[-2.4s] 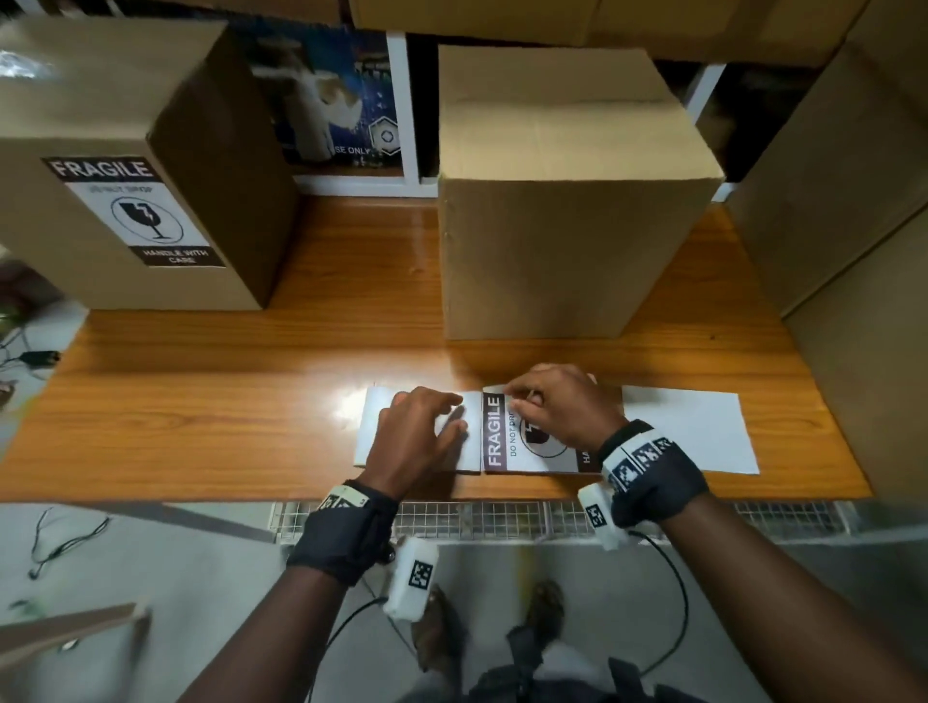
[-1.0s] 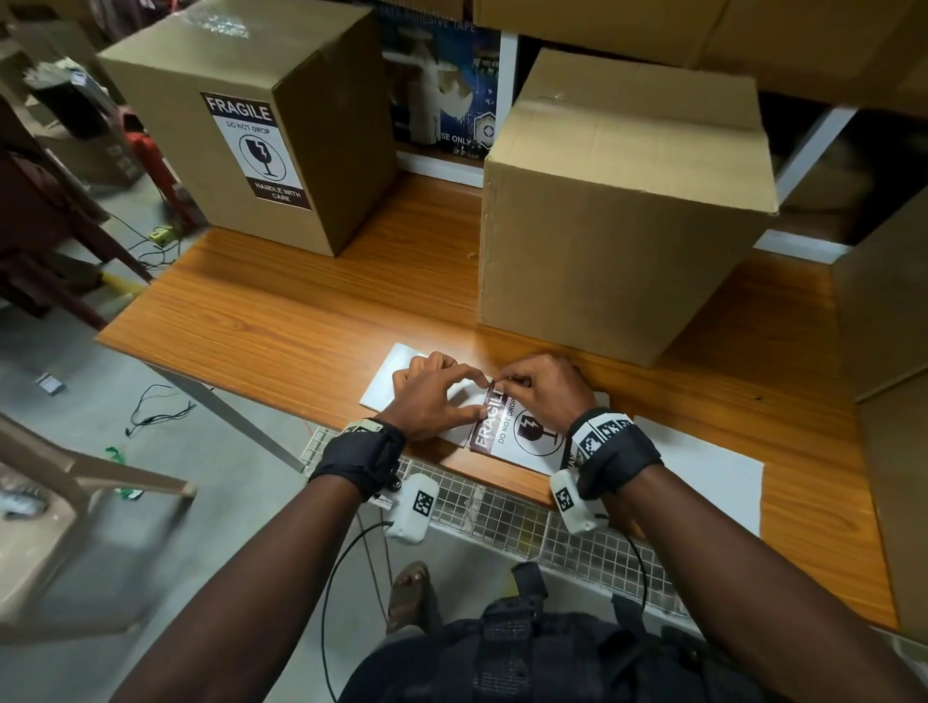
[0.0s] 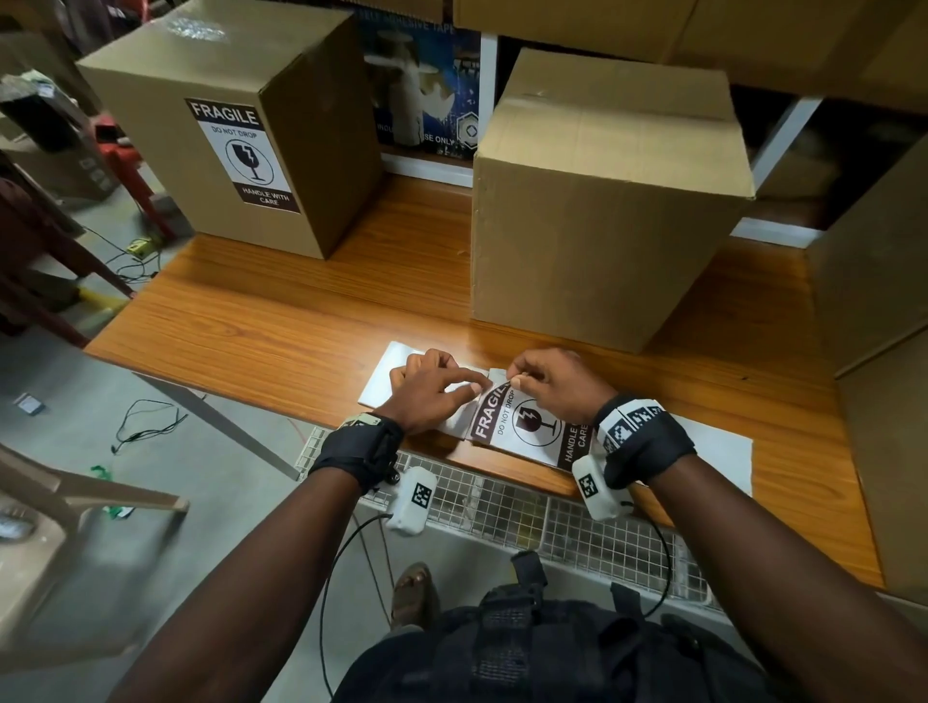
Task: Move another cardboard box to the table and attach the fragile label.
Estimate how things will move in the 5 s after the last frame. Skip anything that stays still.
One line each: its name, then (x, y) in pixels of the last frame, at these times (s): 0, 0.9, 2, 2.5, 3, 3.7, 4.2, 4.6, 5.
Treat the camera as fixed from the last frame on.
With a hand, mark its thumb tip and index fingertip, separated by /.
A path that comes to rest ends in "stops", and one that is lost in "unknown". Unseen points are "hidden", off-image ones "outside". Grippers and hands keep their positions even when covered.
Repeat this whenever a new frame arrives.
fragile label: (531, 423) (614, 399) (642, 319) (637, 284) (643, 271) (643, 261) stops
folded white label backing strip: (461, 406) (495, 406) (507, 403) stops
left hand: (482, 383)/(487, 382) (492, 404)/(491, 386) (619, 253)/(617, 250) (628, 216)/(609, 214) (631, 206)/(612, 211) (632, 196)/(609, 202) stops
right hand: (511, 377)/(507, 383) (671, 346)/(667, 332) (721, 259)/(727, 249) (722, 228)/(726, 227) (720, 214)/(723, 218) (721, 208)/(723, 216) stops

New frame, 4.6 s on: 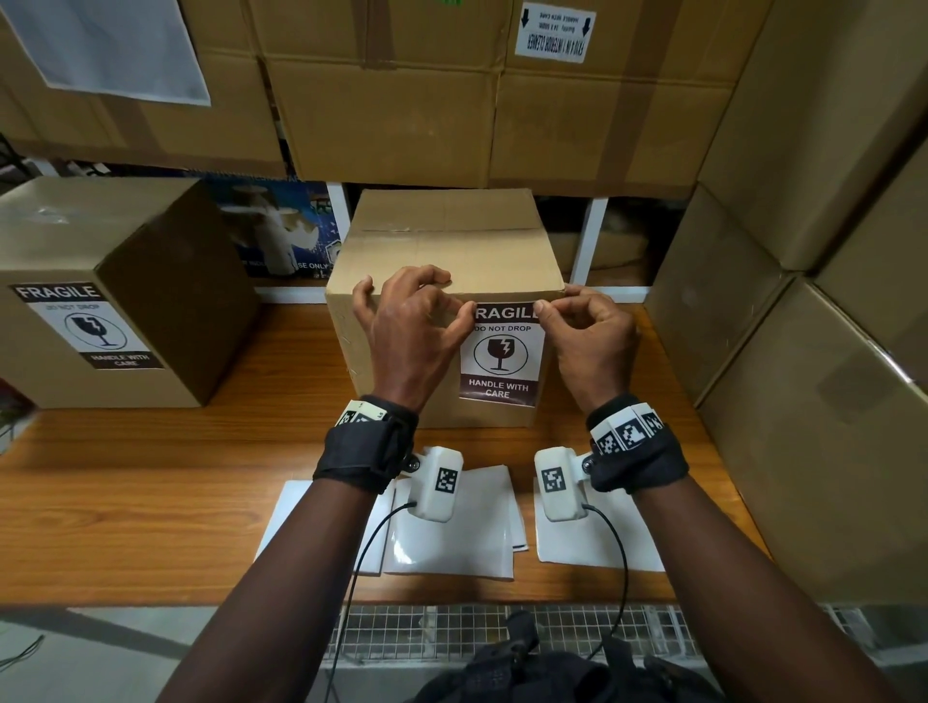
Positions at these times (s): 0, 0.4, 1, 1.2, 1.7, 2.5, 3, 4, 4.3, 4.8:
left hand: (469, 304)/(455, 314) (468, 304)/(454, 312) (473, 300)/(456, 283) (499, 298)/(456, 288) (471, 329)/(452, 285) (476, 363)/(445, 278) (491, 367)/(441, 283) (462, 368)/(334, 344) (484, 353)/(353, 343) (472, 369)/(350, 339)
right hand: (544, 303)/(550, 310) (544, 301)/(551, 307) (510, 303)/(551, 259) (536, 298)/(551, 261) (521, 312)/(575, 255) (535, 318)/(535, 299) (516, 359)/(545, 302) (508, 362)/(526, 334) (500, 355)/(532, 334) (509, 372)/(529, 345)

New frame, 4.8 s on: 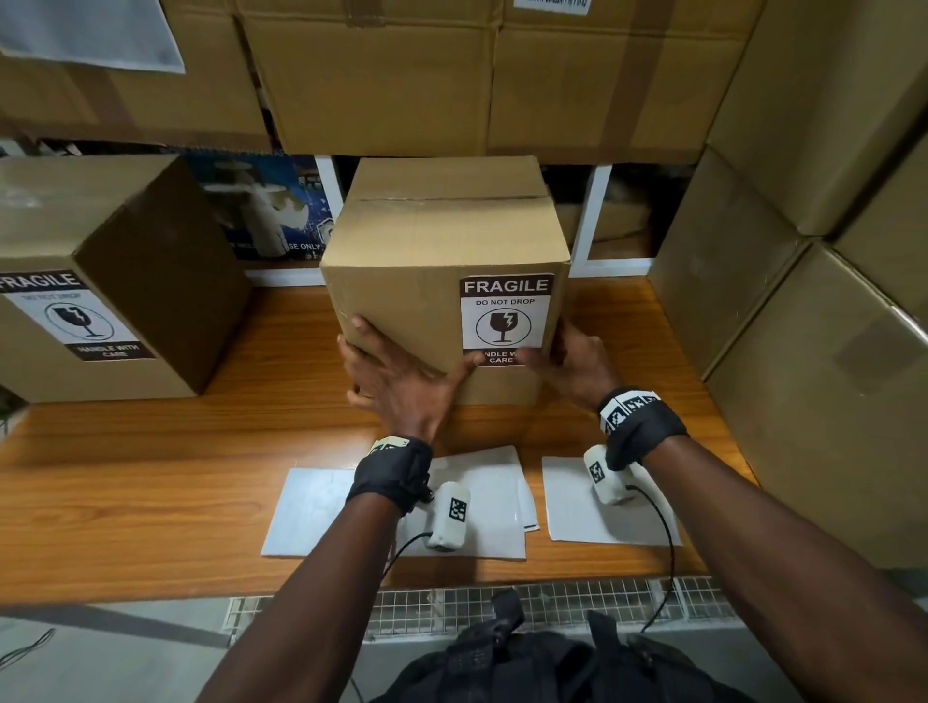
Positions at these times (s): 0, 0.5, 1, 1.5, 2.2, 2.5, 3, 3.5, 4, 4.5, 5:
brown cardboard box: (447, 275) (447, 275) (447, 275) (447, 275) (447, 275) (447, 275) (447, 275) (447, 275) (444, 279) (381, 238) (84, 64)
fragile label: (505, 320) (505, 320) (505, 320) (505, 320) (505, 320) (505, 320) (505, 320) (505, 320) (489, 309) (395, 252) outside
left hand: (478, 350)/(349, 322) (473, 348)/(348, 323) (455, 344)/(348, 320) (488, 351)/(356, 323) (448, 293)/(322, 259) (465, 276)/(343, 247) (450, 283)/(338, 252) (394, 355)/(354, 326) (374, 342)/(354, 309) (238, 322)/(213, 256) outside
right hand: (516, 351)/(534, 323) (529, 367)/(541, 363) (492, 352)/(537, 343) (500, 345)/(538, 340) (531, 301)/(557, 278) (525, 277)/(543, 284) (533, 291)/(538, 296) (530, 368)/(543, 349) (506, 331)/(518, 319) (440, 335)/(477, 263) (82, 268)/(156, 98)

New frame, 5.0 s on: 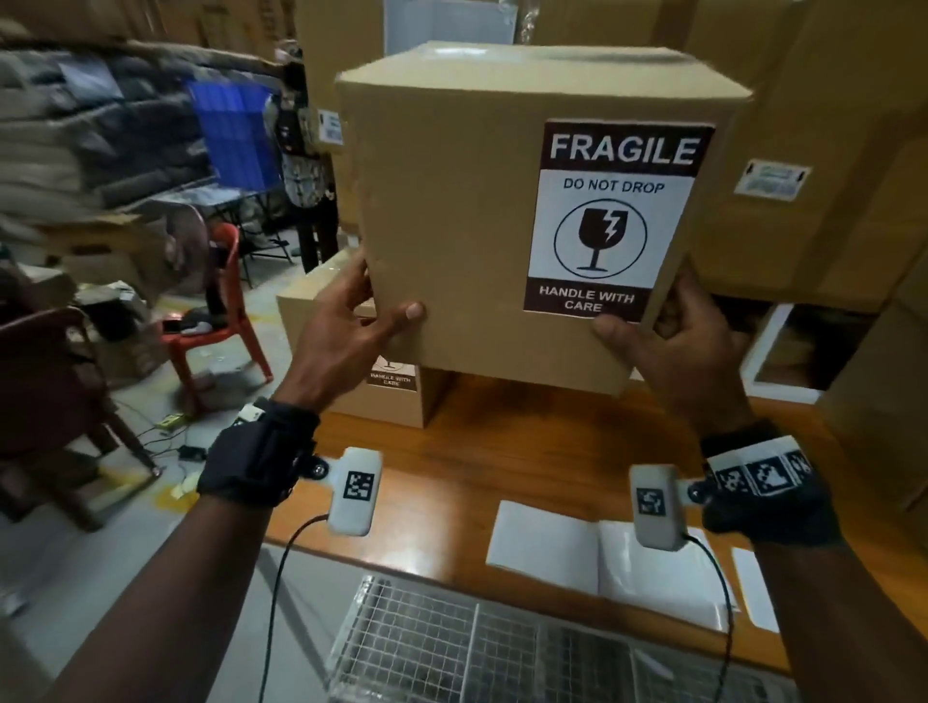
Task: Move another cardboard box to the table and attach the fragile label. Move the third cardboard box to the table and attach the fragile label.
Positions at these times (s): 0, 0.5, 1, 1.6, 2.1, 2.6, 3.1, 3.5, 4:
brown cardboard box: (525, 217) (364, 185) (362, 213) (375, 221) (374, 222) (384, 219) stops
fragile label: (606, 225) (377, 176) (364, 196) (379, 199) (373, 197) stops
left hand: (419, 303)/(394, 241) (275, 241)/(264, 198) (281, 251)/(274, 216) (285, 302)/(300, 292) (283, 300)/(296, 289) (326, 374)/(328, 355) (508, 537)/(510, 523) outside outside
right hand: (601, 322)/(643, 248) (394, 247)/(432, 201) (378, 252)/(417, 225) (411, 314)/(413, 319) (412, 316)/(410, 317) (399, 384)/(423, 371) (616, 582)/(631, 579) outside outside

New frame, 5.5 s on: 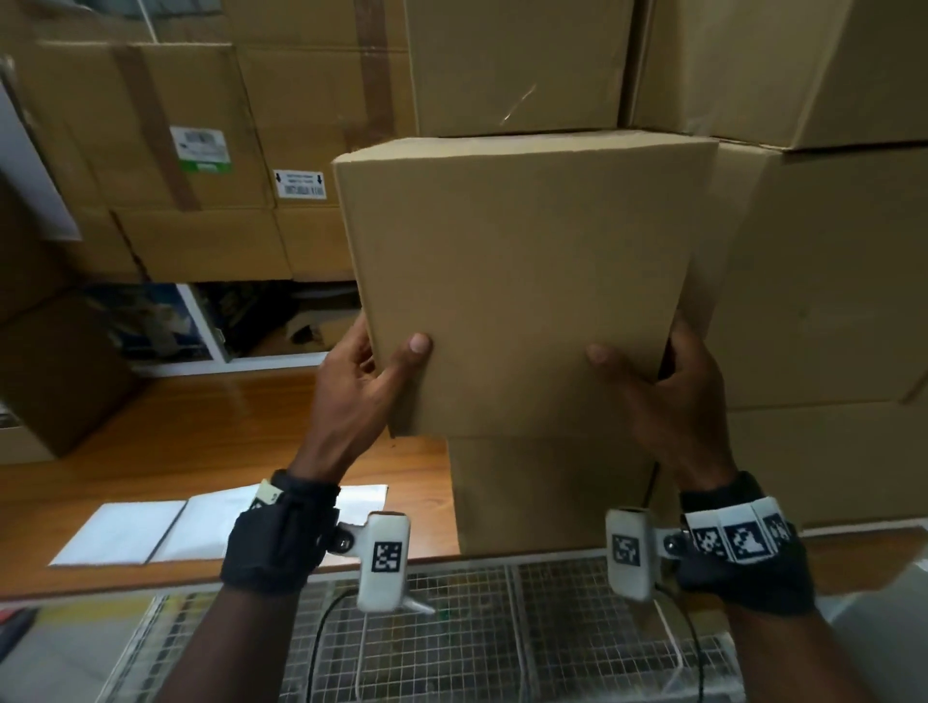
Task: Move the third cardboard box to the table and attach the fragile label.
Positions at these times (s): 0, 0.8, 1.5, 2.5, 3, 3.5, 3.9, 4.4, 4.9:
brown cardboard box: (522, 287) (183, 338) (229, 376) (209, 372) stops
folded white label backing strip: (167, 529) (167, 529) (167, 529) (180, 527) (231, 519) (243, 518) (238, 517) (228, 516) (189, 514)
white paper sheet: (355, 515) (355, 515) (355, 515) (355, 515) (355, 515) (422, 510) (407, 501) stops
left hand: (418, 339)/(400, 300) (16, 417)/(39, 376) (157, 429)/(152, 404) (164, 547)/(168, 515) (232, 550)/(219, 505) (244, 550)/(221, 508) (235, 545)/(213, 511) (228, 541)/(210, 525) (186, 517)/(186, 534)
right hand: (598, 348)/(636, 298) (196, 406)/(264, 337) (248, 427)/(289, 420) (246, 530)/(287, 502) (300, 517)/(335, 492) (369, 504)/(381, 491) (350, 489)/(358, 475) (255, 532)/(256, 525) (222, 525)/(226, 512)

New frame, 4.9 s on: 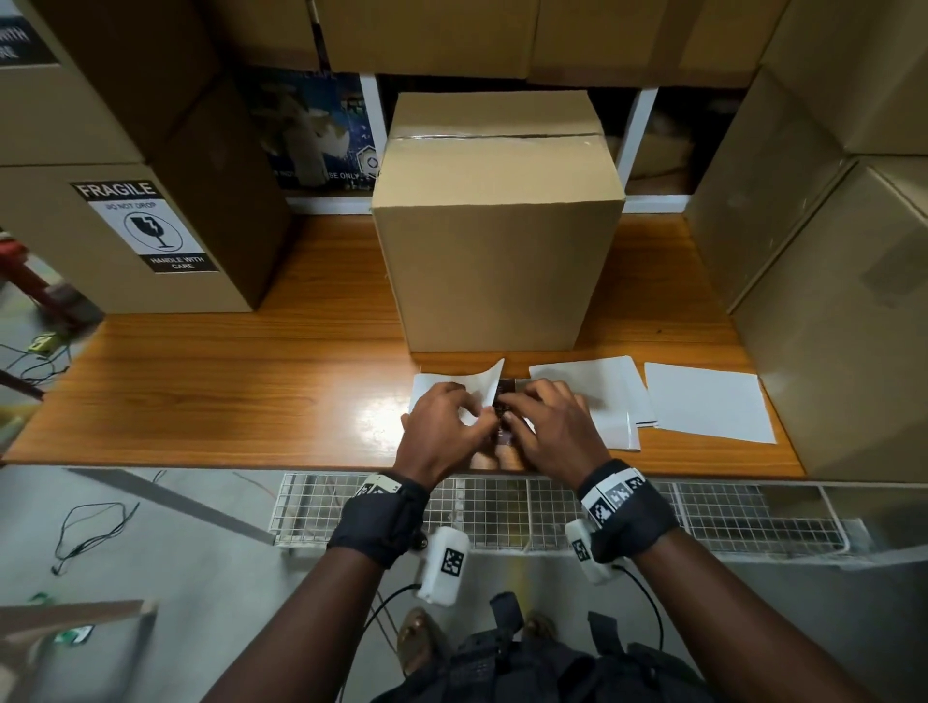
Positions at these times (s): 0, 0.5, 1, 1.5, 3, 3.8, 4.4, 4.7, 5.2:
fragile label: (510, 399) (475, 404) (441, 409) (439, 411) (459, 422) (458, 426) (460, 423) (465, 424) (522, 406)
folded white label backing strip: (500, 406) (452, 399) (414, 398) (411, 408) (396, 411) (397, 416) (400, 412) (403, 412) (436, 416)
left hand: (493, 408)/(481, 423) (418, 393)/(424, 408) (326, 393)/(340, 405) (288, 424)/(291, 449) (404, 417)/(406, 396) (403, 421)/(407, 398) (412, 402)/(404, 400) stops
right hand: (510, 414)/(502, 398) (455, 415)/(455, 389) (422, 422)/(423, 378) (409, 433)/(417, 381) (431, 395)/(422, 377) (430, 395)/(428, 388) (434, 385)/(433, 386) (445, 387)/(442, 380) (554, 352)/(549, 353)

